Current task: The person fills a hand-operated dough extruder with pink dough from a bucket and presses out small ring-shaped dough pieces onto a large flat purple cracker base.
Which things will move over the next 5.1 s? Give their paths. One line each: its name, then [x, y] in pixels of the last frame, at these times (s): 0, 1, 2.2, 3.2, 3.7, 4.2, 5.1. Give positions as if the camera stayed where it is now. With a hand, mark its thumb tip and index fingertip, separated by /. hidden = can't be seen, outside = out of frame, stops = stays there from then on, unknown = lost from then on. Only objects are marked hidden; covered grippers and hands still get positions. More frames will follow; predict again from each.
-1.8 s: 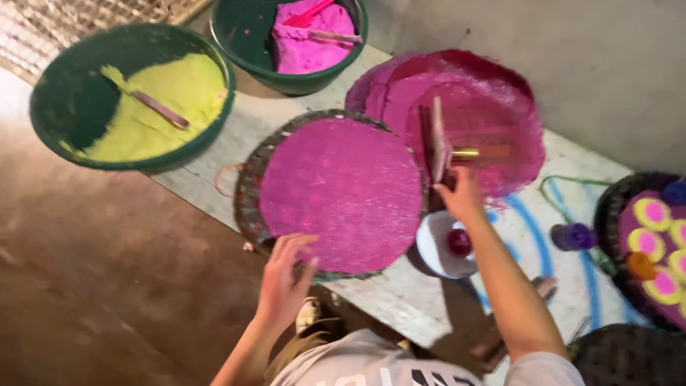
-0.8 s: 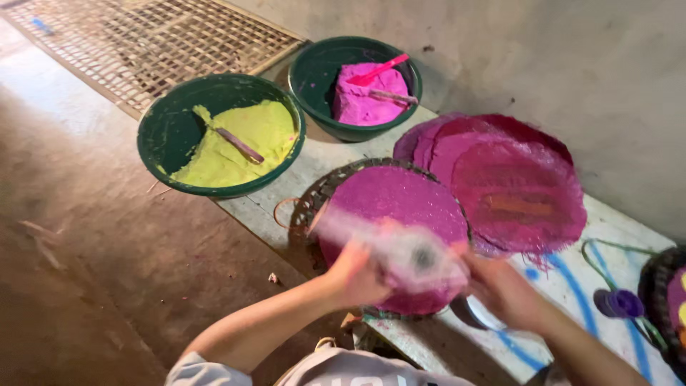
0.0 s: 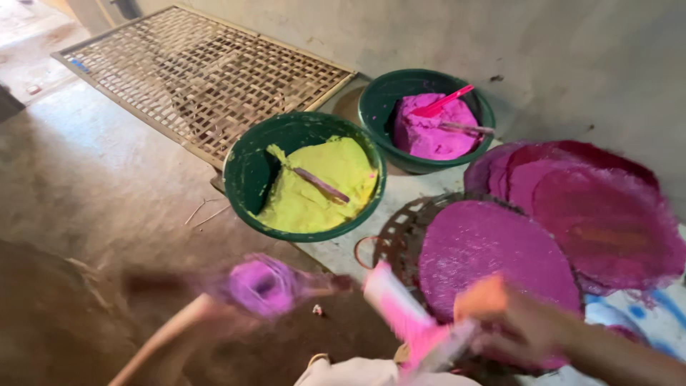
wooden dough extruder with brass barrel: [263, 287] [234, 235] [264, 193] [358, 110] [348, 115] [331, 116] [321, 83]
orange plastic ring mold: [370, 252] [413, 244] [428, 216] stops
wooden spatula coated in pink dough: [464, 129] [464, 129] [433, 128] [388, 134] [380, 142] [368, 147] [356, 135]
left hand: [285, 303]/[298, 294] [244, 258]/[247, 246] [267, 185]/[266, 180] [362, 129]/[361, 109] [349, 130]/[350, 111] [333, 134]/[334, 101] [310, 89]/[291, 59]
right hand: [473, 349]/[475, 332] [400, 263]/[398, 258] [442, 123]/[423, 114] [381, 115]/[381, 112] [366, 122]/[364, 119] [351, 123]/[351, 118] [349, 121]/[346, 104]

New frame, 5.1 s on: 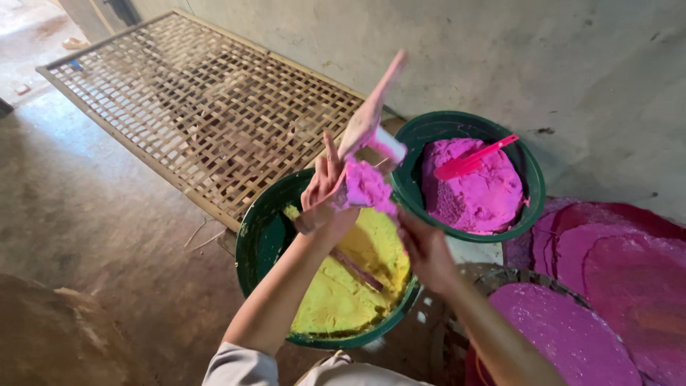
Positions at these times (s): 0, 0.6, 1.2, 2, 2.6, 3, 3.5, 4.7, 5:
wooden dough extruder with brass barrel: [364, 172] [368, 223] [360, 223] [333, 185] [333, 151] [482, 279] outside outside outside
wooden spatula coated in pink dough: [390, 210] [397, 232] [393, 231] [377, 236] [473, 166] [509, 230] stops
left hand: [349, 175]/[330, 142] [367, 245]/[370, 206] [368, 257]/[367, 227] [342, 201]/[329, 172] [337, 181]/[340, 168] [442, 308]/[467, 285] outside [490, 325]/[504, 325] [474, 317]/[485, 324]
right hand: [401, 229]/[397, 204] [394, 245]/[396, 242] [395, 250]/[394, 247] [404, 264]/[392, 246] [466, 184]/[481, 153] [612, 281]/[577, 202] outside outside outside

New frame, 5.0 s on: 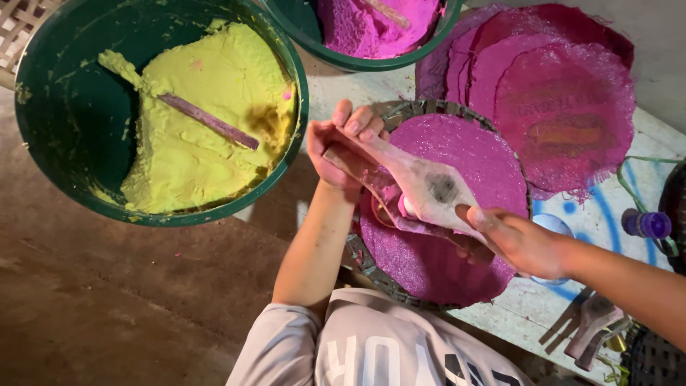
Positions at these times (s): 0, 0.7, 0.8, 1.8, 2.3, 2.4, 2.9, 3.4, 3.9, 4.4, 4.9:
wooden dough extruder with brass barrel: [426, 193] [417, 189] [423, 196] [582, 227] [479, 172] [478, 149] [456, 140] [442, 136] [577, 164] [627, 206] [520, 154]
orange plastic ring mold: [390, 208] [390, 208] [390, 208] [423, 159] [419, 162] [419, 162] [419, 162] [419, 162] [423, 154] [469, 132] [472, 140]
left hand: [322, 124]/[335, 130] [313, 106]/[340, 118] [330, 117]/[349, 126] [413, 191]/[421, 113] [393, 66]/[454, 57] [379, 54]/[418, 60] [369, 65]/[383, 85] [357, 48]/[372, 72] [429, 180]/[413, 117] [462, 159]/[461, 98] [469, 19]/[522, 51]
right hand: [474, 211]/[459, 238] [459, 208]/[453, 240] [465, 210]/[461, 251] [660, 286]/[538, 252] [527, 177]/[485, 210] [523, 156]/[493, 198] [493, 152]/[493, 193] [473, 152]/[469, 188] [628, 196]/[551, 211] [672, 264]/[571, 239] [559, 168]/[514, 191]

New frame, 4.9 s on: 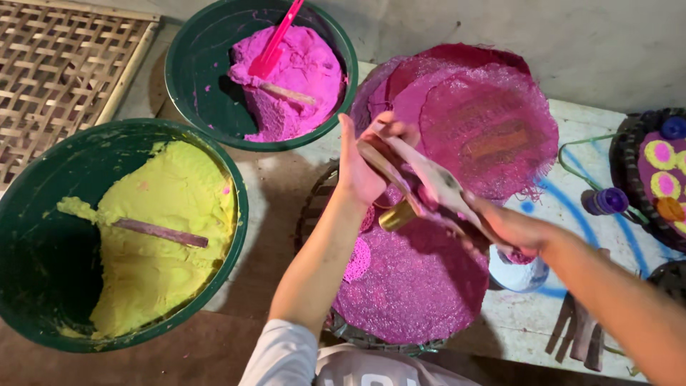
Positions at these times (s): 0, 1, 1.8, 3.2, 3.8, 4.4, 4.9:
wooden dough extruder with brass barrel: [429, 193] [392, 162] [518, 184] hidden [33, 163] [16, 156] [33, 131]
orange plastic ring mold: [391, 193] [391, 193] [384, 188] [398, 219] stops
wooden spatula coated in pink dough: [285, 92] [285, 92] [285, 92] [285, 92] [285, 92] [124, 77] [94, 89]
left hand: [336, 112]/[384, 122] [303, 112]/[329, 132] [396, 208]/[369, 154] [260, 357]/[276, 342] [54, 198]/[64, 194] [21, 190]/[28, 183] [55, 156]/[67, 155]
right hand: [474, 192]/[451, 221] [418, 168]/[429, 183] [537, 216]/[503, 237] [394, 325]/[380, 310] [186, 60]/[184, 37] [135, 90]/[107, 62] [132, 119]/[104, 86]

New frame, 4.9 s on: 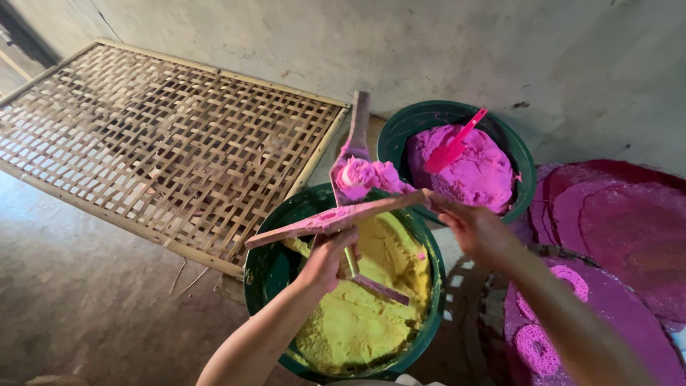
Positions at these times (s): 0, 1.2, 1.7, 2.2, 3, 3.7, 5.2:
wooden dough extruder with brass barrel: [341, 209] [338, 230] [316, 198] [358, 219] [391, 229] outside outside
wooden spatula coated in pink dough: [405, 188] [382, 243] [368, 226] [390, 229] [523, 202] [522, 217] [522, 217]
left hand: [354, 233]/[355, 232] [344, 249]/[340, 220] [332, 211]/[308, 183] [348, 222]/[338, 186] [385, 275]/[396, 254] outside outside/[660, 366]
right hand: [442, 219]/[426, 190] [420, 267]/[408, 250] [397, 258]/[385, 236] [418, 243]/[407, 231] [511, 207]/[501, 153] outside outside

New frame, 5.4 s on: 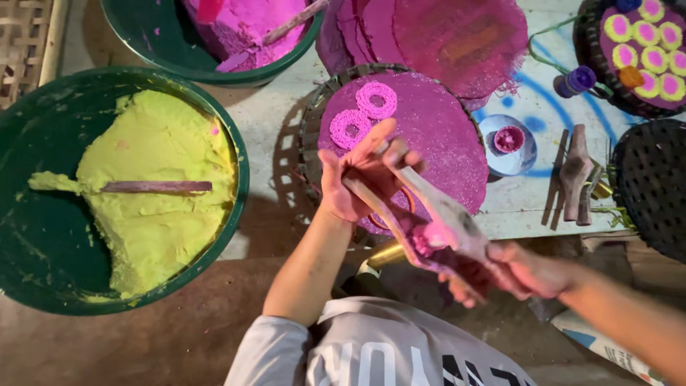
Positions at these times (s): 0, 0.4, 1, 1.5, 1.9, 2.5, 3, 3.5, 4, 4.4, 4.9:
wooden dough extruder with brass barrel: [434, 231] [407, 194] [408, 185] [430, 182] [478, 148] [565, 195] [553, 190] [437, 138] [422, 136] [408, 127] [443, 99]
orange plastic ring mold: [391, 207] [391, 207] [391, 207] [391, 207] [397, 204] [403, 200] [402, 154] stops
left hand: [324, 144]/[389, 121] [303, 131]/[324, 143] [311, 115]/[332, 130] [337, 123]/[353, 134] [394, 213]/[383, 149] [396, 229]/[395, 159] [395, 177]/[393, 163] [331, 77]/[369, 88] [317, 93]/[349, 104] [301, 73]/[336, 91] [381, 98]/[380, 92]
right hand: [487, 242]/[449, 271] [451, 203]/[454, 243] [442, 197]/[452, 223] [461, 194]/[483, 227] [525, 182]/[489, 190] [610, 246]/[535, 211] [595, 237]/[524, 225] [473, 138]/[480, 181] [450, 132]/[476, 163] [436, 130]/[448, 154] [484, 109]/[469, 121]

